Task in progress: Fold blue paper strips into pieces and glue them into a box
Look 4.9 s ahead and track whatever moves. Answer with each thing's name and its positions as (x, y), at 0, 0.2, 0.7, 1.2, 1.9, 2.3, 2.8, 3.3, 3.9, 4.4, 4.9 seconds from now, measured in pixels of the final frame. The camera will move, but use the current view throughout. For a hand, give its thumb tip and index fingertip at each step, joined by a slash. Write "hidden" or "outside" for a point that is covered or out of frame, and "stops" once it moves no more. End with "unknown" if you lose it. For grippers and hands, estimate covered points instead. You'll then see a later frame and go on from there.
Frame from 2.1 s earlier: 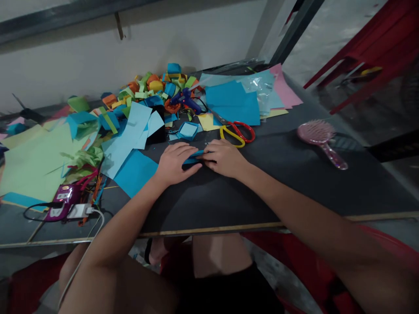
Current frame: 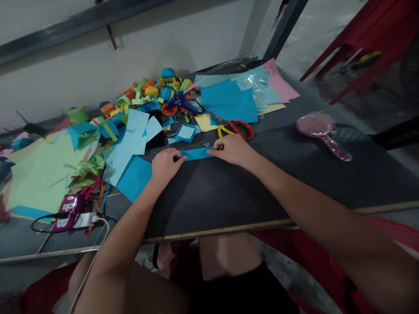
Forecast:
left hand: (185, 156)/(181, 160) (182, 154)/(176, 161) (187, 160)/(192, 154) (189, 157)/(188, 155) (187, 162)/(185, 157) (186, 160)/(184, 157) (185, 159)/(184, 156) (188, 165)/(184, 156) (190, 161)/(192, 156) (188, 156)/(189, 156) (186, 155)/(188, 153)
right hand: (206, 150)/(215, 154) (206, 149)/(215, 153) (208, 152)/(198, 155) (201, 155)/(200, 154) (186, 181)/(184, 151) (193, 168)/(187, 152) (196, 172)/(194, 150) (200, 171)/(192, 153) (203, 150)/(200, 152) stops

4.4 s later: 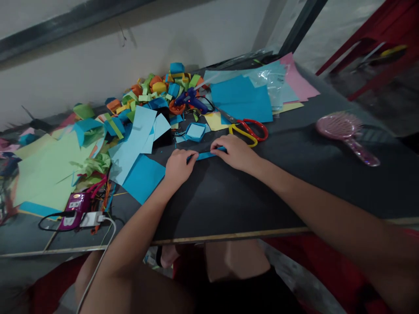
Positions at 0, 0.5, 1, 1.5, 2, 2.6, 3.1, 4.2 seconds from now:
left hand: (196, 156)/(197, 156) (194, 155)/(197, 153) (198, 160)/(196, 149) (195, 156)/(194, 155) (197, 162)/(195, 156) (199, 166)/(197, 160) (200, 162)/(199, 160) (200, 161)/(203, 158)
right hand: (211, 151)/(211, 152) (212, 151)/(209, 153) (207, 157)/(207, 154) (209, 150)/(205, 149) (208, 155)/(205, 154) (211, 160)/(206, 157) (211, 160)/(204, 160) (204, 161)/(203, 158)

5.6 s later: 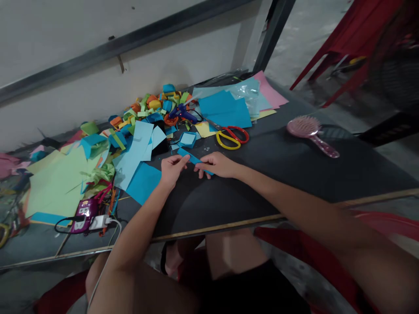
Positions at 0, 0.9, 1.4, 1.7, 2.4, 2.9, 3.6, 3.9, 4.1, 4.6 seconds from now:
blue paper strip: (194, 160) (193, 161) (192, 159) (191, 162) (191, 161) (176, 151) (200, 170) (200, 163) (199, 164) (198, 166)
left hand: (191, 155)/(188, 165) (183, 150)/(178, 164) (178, 150)/(177, 149) (186, 154)/(182, 145) (180, 150)/(182, 151) (163, 142)/(164, 145) (197, 157)/(198, 156) (201, 161)/(200, 160) (199, 159)/(197, 166) (198, 158)/(193, 168)

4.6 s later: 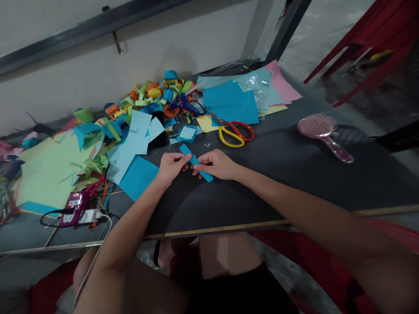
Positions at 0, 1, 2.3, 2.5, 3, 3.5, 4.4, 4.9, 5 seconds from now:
blue paper strip: (196, 163) (200, 161) (180, 151) (185, 153) (189, 152) (191, 157) (195, 153) (197, 156) (196, 157)
left hand: (195, 154)/(190, 165) (198, 159)/(195, 165) (186, 149)/(179, 160) (190, 150)/(182, 161) (191, 151)/(187, 164) (200, 163)/(199, 173) (198, 163)/(195, 176) (194, 167)/(198, 171) (194, 166)/(196, 173)
right hand: (192, 170)/(194, 172) (193, 168)/(196, 169) (199, 150)/(195, 152) (199, 155)/(193, 143) (198, 161)/(192, 162) (195, 160)/(197, 160) (195, 158)/(199, 154) (196, 156)/(196, 143) (196, 158)/(193, 148)

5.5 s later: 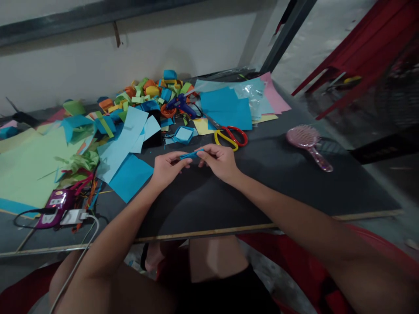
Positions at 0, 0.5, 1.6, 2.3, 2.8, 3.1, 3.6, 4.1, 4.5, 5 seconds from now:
blue paper strip: (192, 154) (191, 154) (192, 155) (192, 155) (191, 155) (191, 157) (188, 160) (190, 163) stops
left hand: (191, 160)/(189, 156) (188, 156)/(187, 153) (188, 155)/(189, 156) (186, 156)/(186, 161) (189, 160)/(191, 165) (189, 159)/(188, 169) (190, 160)/(189, 169) (190, 157)/(184, 174) (189, 156)/(184, 173) (190, 160)/(188, 175)
right hand: (196, 153)/(193, 154) (196, 153)/(193, 154) (199, 153)/(196, 155) (199, 154)/(196, 156) (197, 155)/(196, 157) (196, 156)/(193, 157) (193, 158)/(194, 162) (193, 159)/(195, 173) (195, 156)/(195, 170) (195, 159)/(196, 176)

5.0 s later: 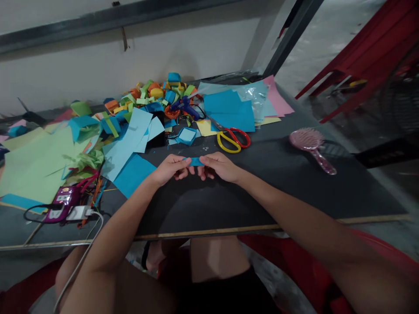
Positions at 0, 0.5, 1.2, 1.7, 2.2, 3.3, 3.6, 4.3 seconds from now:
blue paper strip: (195, 161) (194, 161) (195, 156) (198, 158) (193, 158) (195, 149) (194, 150) (192, 154)
left hand: (194, 159)/(192, 174) (190, 156)/(187, 174) (195, 162)/(191, 155) (192, 163)/(192, 153) (189, 158)/(192, 153) (192, 156)/(192, 152) (193, 158)/(195, 153) (191, 155)/(193, 156)
right hand: (199, 158)/(199, 175) (199, 158)/(199, 175) (200, 153)/(202, 166) (208, 151)/(203, 166) (198, 156)/(198, 161) (199, 151)/(195, 151) (198, 153)/(193, 151) (194, 159)/(190, 157)

